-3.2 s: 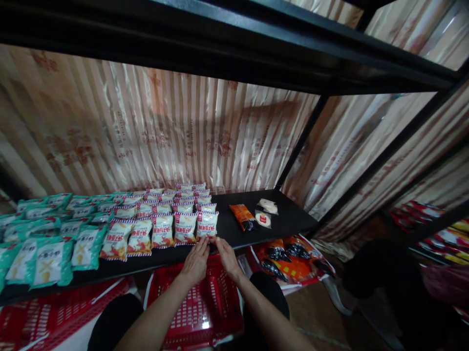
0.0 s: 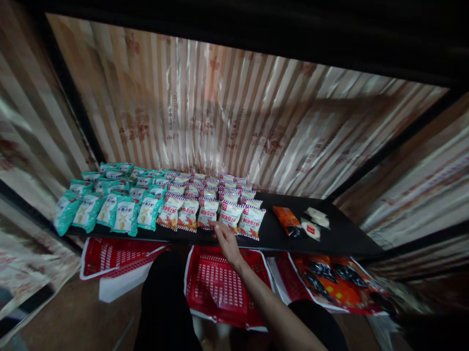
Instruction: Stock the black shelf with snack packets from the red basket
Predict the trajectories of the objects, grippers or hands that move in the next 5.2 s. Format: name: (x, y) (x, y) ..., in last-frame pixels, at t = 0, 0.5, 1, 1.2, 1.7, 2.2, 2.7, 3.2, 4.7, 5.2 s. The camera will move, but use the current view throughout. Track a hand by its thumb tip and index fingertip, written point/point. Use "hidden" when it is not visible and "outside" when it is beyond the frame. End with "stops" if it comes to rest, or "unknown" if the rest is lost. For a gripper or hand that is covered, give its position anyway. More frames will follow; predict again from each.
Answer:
right hand: (217, 226)/(209, 223) (200, 214)/(195, 212) (187, 201)/(183, 202) (185, 199)/(181, 201) (187, 193)/(184, 196) (184, 186)/(181, 187) (186, 189)/(182, 187) (184, 178)/(184, 176) (188, 224)/(187, 216) (189, 226)/(187, 217)

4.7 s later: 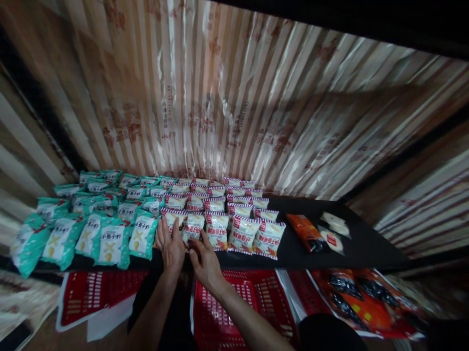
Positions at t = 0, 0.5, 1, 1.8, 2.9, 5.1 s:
left hand: (178, 233)/(178, 220) (179, 235)/(175, 220) (179, 247)/(183, 233) (197, 244)/(199, 229) (200, 239)/(197, 223) (200, 238)/(196, 223)
right hand: (192, 251)/(190, 239) (193, 254)/(190, 241) (192, 264)/(188, 250) (209, 221)/(201, 212) (196, 192)/(194, 194) (209, 175)/(210, 181)

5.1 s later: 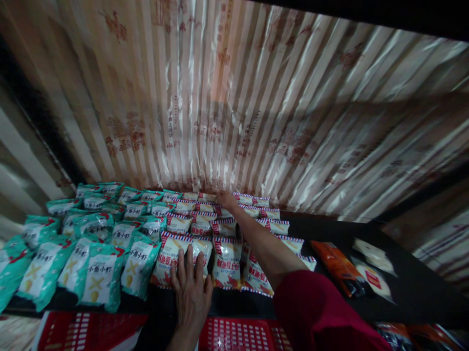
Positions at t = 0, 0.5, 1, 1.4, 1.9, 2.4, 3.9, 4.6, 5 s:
white snack packet with striped edges: (227, 263) (227, 263) (227, 263) (227, 263) (224, 262) (226, 263) (227, 266) (232, 279) (232, 279)
left hand: (206, 273)/(202, 254) (206, 273)/(202, 253) (206, 272)/(202, 253) (205, 273)/(202, 254) (205, 277)/(201, 256) (207, 289)/(209, 264) (202, 286)/(209, 275) (201, 284)/(209, 269) (198, 283)/(209, 267)
right hand: (217, 191)/(217, 197) (213, 196)/(214, 197) (214, 192)/(214, 200) (233, 233)/(226, 219) (231, 306)/(230, 281) (229, 305)/(229, 281) (231, 301)/(229, 279) (213, 247)/(208, 244) (204, 239)/(204, 239)

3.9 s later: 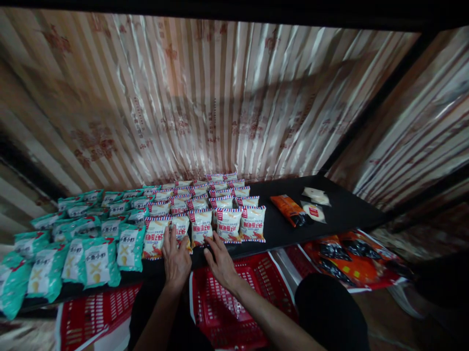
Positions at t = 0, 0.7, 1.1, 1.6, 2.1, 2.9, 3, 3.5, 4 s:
left hand: (184, 246)/(189, 237) (184, 245)/(189, 234) (182, 246)/(189, 233) (182, 247)/(189, 229) stops
right hand: (207, 250)/(205, 237) (186, 216)/(184, 216) (182, 215)/(183, 215) (179, 216)/(182, 214) (189, 205)/(185, 203) (198, 196)/(194, 195) (198, 197)/(195, 196) (196, 196)/(195, 196) (209, 232)/(205, 219)

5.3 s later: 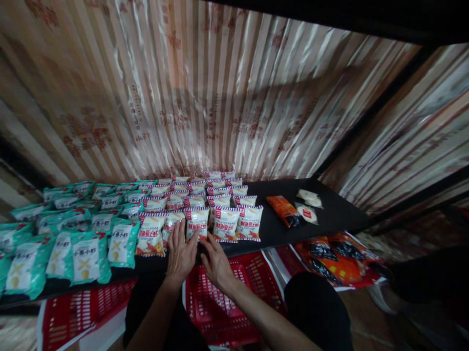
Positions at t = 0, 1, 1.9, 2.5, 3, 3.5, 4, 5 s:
right hand: (205, 256)/(199, 241) (199, 204)/(198, 196) (200, 196)/(203, 197) (203, 187)/(204, 187) (198, 187)/(197, 184) (195, 189)/(195, 184) (198, 186)/(200, 184) (196, 174)/(199, 177)

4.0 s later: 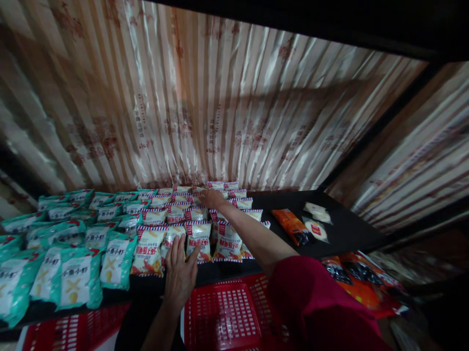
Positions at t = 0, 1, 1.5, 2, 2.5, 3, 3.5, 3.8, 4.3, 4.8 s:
left hand: (194, 261)/(200, 245) (194, 260)/(201, 243) (195, 260)/(201, 243) (196, 260)/(201, 245) (195, 263)/(201, 246) (198, 266)/(204, 249) (209, 269)/(217, 254) (207, 271)/(217, 255) (217, 279)/(230, 263) (222, 277)/(236, 260)
right hand: (199, 197)/(202, 195) (198, 185)/(201, 187) (196, 186)/(198, 189) unknown

